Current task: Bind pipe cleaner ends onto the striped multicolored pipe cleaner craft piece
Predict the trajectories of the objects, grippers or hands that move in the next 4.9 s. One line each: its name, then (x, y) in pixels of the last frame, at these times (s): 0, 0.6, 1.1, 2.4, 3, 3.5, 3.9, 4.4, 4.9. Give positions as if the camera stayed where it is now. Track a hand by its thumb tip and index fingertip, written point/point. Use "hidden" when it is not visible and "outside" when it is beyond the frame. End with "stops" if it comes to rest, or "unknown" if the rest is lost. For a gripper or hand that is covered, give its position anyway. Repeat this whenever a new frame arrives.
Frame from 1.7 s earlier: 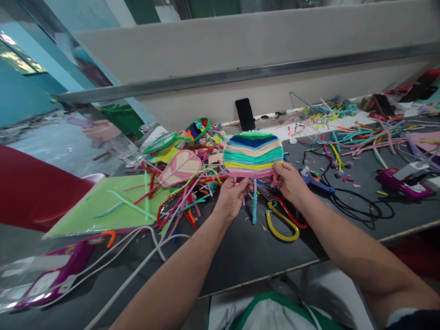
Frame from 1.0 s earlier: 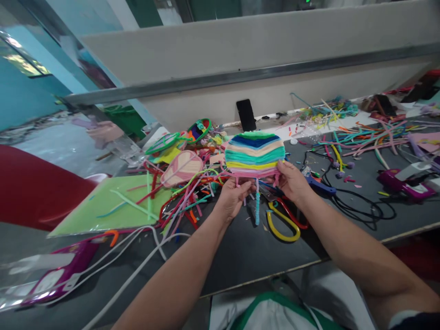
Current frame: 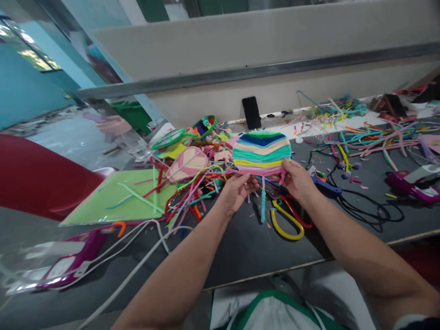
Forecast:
striped multicolored pipe cleaner craft piece: (262, 154) (259, 157) (243, 153) (247, 155) (248, 159) (255, 156) (263, 149) (260, 151) (254, 148)
left hand: (250, 174)/(252, 177) (244, 169)/(249, 173) (235, 169)/(235, 167) (238, 171)/(237, 169) (231, 166)/(236, 163) (226, 167)/(243, 163) (259, 186)/(263, 178) (263, 188)/(265, 180) (261, 186)/(262, 178)
right hand: (283, 160)/(280, 162) (280, 163)/(277, 163) (288, 158)/(285, 153) (275, 174)/(281, 179) (270, 177)/(270, 177) (275, 174)/(273, 174) (280, 170)/(278, 171) (278, 171)/(277, 173) (275, 177)/(272, 174)

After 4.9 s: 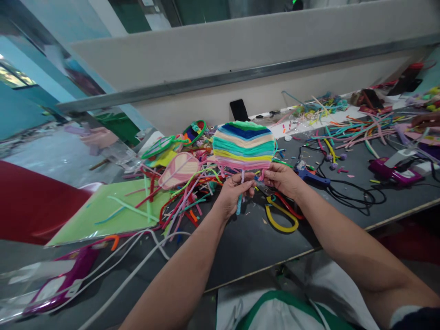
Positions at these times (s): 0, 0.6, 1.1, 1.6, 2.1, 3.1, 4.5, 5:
striped multicolored pipe cleaner craft piece: (243, 148) (249, 148) (252, 152) (250, 156) (249, 155) (251, 156) (246, 155) (247, 157)
left hand: (253, 183)/(254, 176) (256, 190)/(259, 178) (230, 175)/(241, 179) (226, 177)/(241, 180) (228, 174)/(243, 180) (241, 179)/(242, 182) (233, 171)/(237, 177) (234, 169)/(234, 181)
right hand: (265, 173)/(263, 170) (271, 164)/(267, 161) (275, 162)/(273, 162) (273, 164)/(272, 165) (271, 164)/(270, 167) (272, 164)/(272, 167) (270, 165)/(267, 169) (271, 164)/(270, 172)

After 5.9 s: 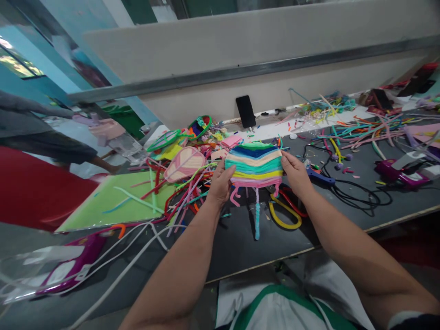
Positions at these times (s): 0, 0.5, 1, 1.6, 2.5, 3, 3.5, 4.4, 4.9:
striped multicolored pipe cleaner craft piece: (254, 165) (256, 170) (248, 163) (242, 162) (249, 163) (247, 161) (249, 162) (248, 161) (254, 164)
left hand: (236, 165)/(238, 156) (232, 169)/(231, 158) (223, 161)/(226, 158) (213, 159)/(218, 156) (218, 160)/(225, 157) unknown
right hand: (282, 158)/(277, 151) (280, 159)/(272, 155) (269, 171)/(267, 164) (269, 177)/(265, 178) (271, 181)/(270, 180) (274, 180)/(273, 178) (270, 181)/(270, 176) (271, 177)/(266, 173) (274, 181)/(274, 179)

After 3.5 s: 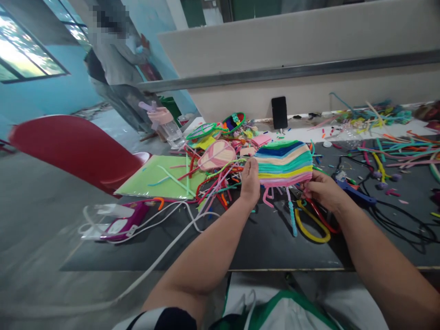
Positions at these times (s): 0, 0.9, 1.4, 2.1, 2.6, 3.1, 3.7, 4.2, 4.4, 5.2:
striped multicolored pipe cleaner craft piece: (283, 164) (282, 163) (288, 167) (281, 163) (287, 157) (288, 157) (288, 156) (287, 156) (287, 158) (289, 153)
left hand: (254, 159)/(257, 155) (252, 157)/(258, 154) (259, 159)/(267, 159) (262, 160)/(267, 158) (279, 179)/(279, 173) (277, 175)/(274, 170) stops
right hand: (303, 187)/(303, 181) (306, 183)/(299, 178) (311, 188)/(309, 186) (305, 185)/(303, 181) (311, 177)/(312, 175) (307, 179)/(309, 177) (309, 180)/(311, 177) (310, 175)/(311, 176) (309, 176)/(312, 178) (313, 179)/(312, 178)

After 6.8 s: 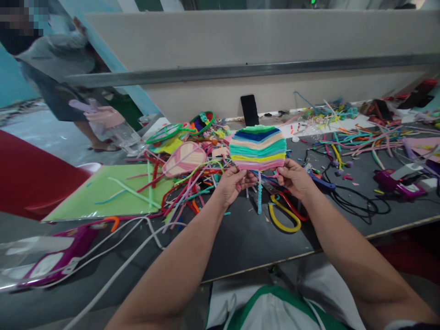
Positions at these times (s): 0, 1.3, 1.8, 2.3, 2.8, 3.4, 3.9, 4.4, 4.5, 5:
striped multicolored pipe cleaner craft piece: (258, 149) (258, 151) (257, 151) (260, 154) (261, 166) stops
right hand: (278, 170)/(280, 166) (284, 162)/(283, 169) (281, 164)/(282, 171) (281, 165)/(282, 171) (277, 172)/(279, 179) (278, 168)/(280, 176) (283, 165)/(281, 165) (280, 170)/(280, 167) stops

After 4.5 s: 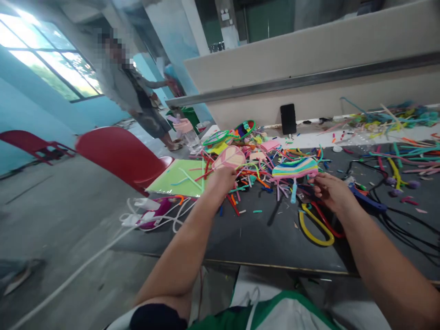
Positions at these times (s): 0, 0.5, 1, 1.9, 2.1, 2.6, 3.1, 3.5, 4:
striped multicolored pipe cleaner craft piece: (295, 169) (294, 170) (295, 172) (297, 175) (300, 178) (297, 175) stops
lilac pipe cleaner: hidden hidden (230, 176) (317, 175) (328, 172) (353, 152) (384, 174) (365, 172) (366, 174)
left hand: (237, 177)/(238, 180) (231, 180)/(229, 182) (220, 178)/(219, 180) (287, 173)/(287, 178) (293, 176)/(294, 179) (256, 178)/(250, 172) (216, 166)/(213, 162) (218, 259)/(228, 263) (301, 199)/(293, 211)
right hand: (315, 180)/(316, 177) (315, 180)/(315, 179) (315, 176)/(312, 181) (316, 178)/(318, 179) (315, 177)/(309, 172) (378, 159)/(366, 159) (379, 163)/(372, 158) (365, 165)/(357, 162) (353, 166)/(347, 163)

